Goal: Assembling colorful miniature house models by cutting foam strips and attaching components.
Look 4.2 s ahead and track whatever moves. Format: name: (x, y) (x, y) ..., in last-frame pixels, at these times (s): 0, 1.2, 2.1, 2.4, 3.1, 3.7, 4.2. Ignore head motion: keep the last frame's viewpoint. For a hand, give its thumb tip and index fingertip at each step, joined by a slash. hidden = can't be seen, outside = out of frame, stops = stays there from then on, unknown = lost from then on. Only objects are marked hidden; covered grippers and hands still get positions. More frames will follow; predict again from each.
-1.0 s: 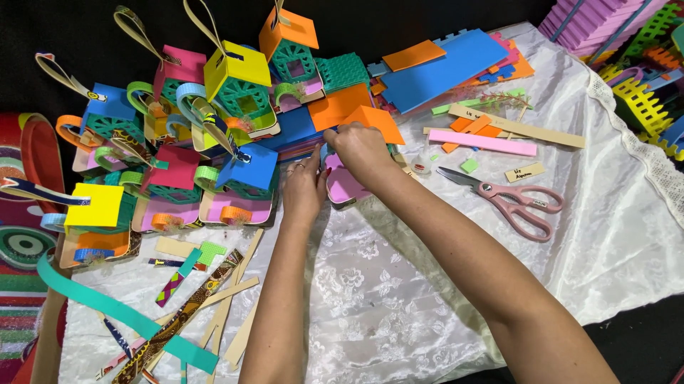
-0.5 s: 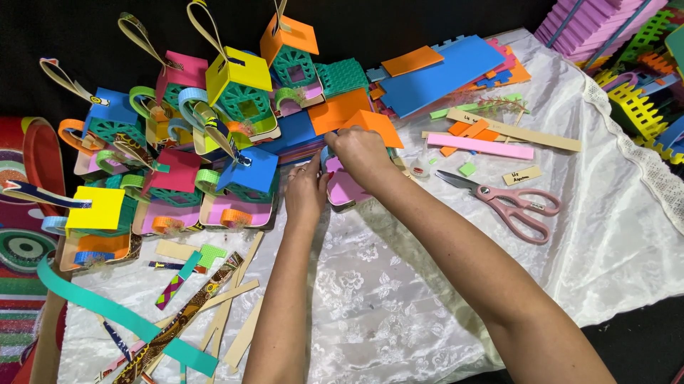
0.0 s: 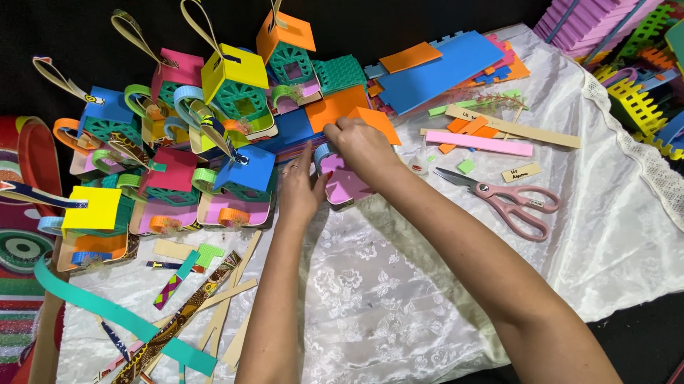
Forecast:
light blue foam strip: (321, 153) (333, 146) (333, 147) (333, 148) (334, 146) (325, 151) (325, 151)
left hand: (324, 173)/(310, 144) (330, 168)/(327, 143) (330, 159)/(326, 143) (330, 158)/(326, 142) (324, 163)/(336, 147) (306, 165)/(271, 146) (378, 225)/(380, 212)
right hand: (345, 154)/(335, 137) (334, 223)/(330, 211) (338, 220)/(339, 217) (339, 221)/(340, 219) (339, 221)/(338, 219) (339, 224)/(337, 217) (463, 169)/(469, 155)

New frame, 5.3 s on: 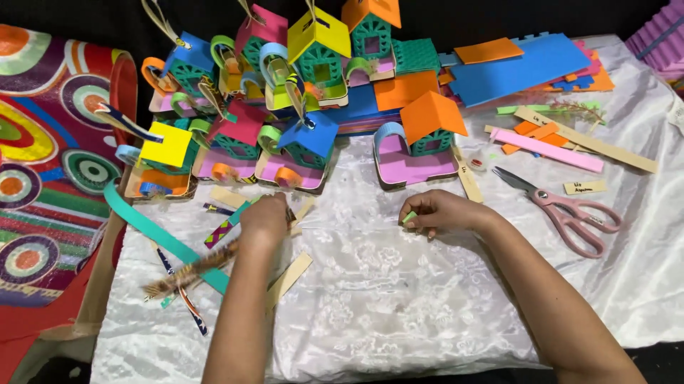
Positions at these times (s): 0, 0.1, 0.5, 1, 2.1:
notched light green foam piece: hidden hidden (265, 205) (297, 211) (401, 186)
brown patterned fabric strip: (208, 263) (219, 253) (240, 238) (234, 247) (234, 247)
short navy patterned strip: (221, 210) (221, 210) (223, 207) (226, 203) (234, 205)
long beige foam strip: (280, 237) (289, 228) (295, 225) stops
left hand: (282, 220)/(280, 205) (291, 214)/(290, 199) (254, 215)/(258, 212) (297, 233)/(291, 197) (394, 193)/(390, 178)
right hand: (407, 228)/(403, 224) (409, 225)/(404, 223) (414, 221)/(406, 220) (404, 213)/(394, 208) (409, 201)/(406, 187)

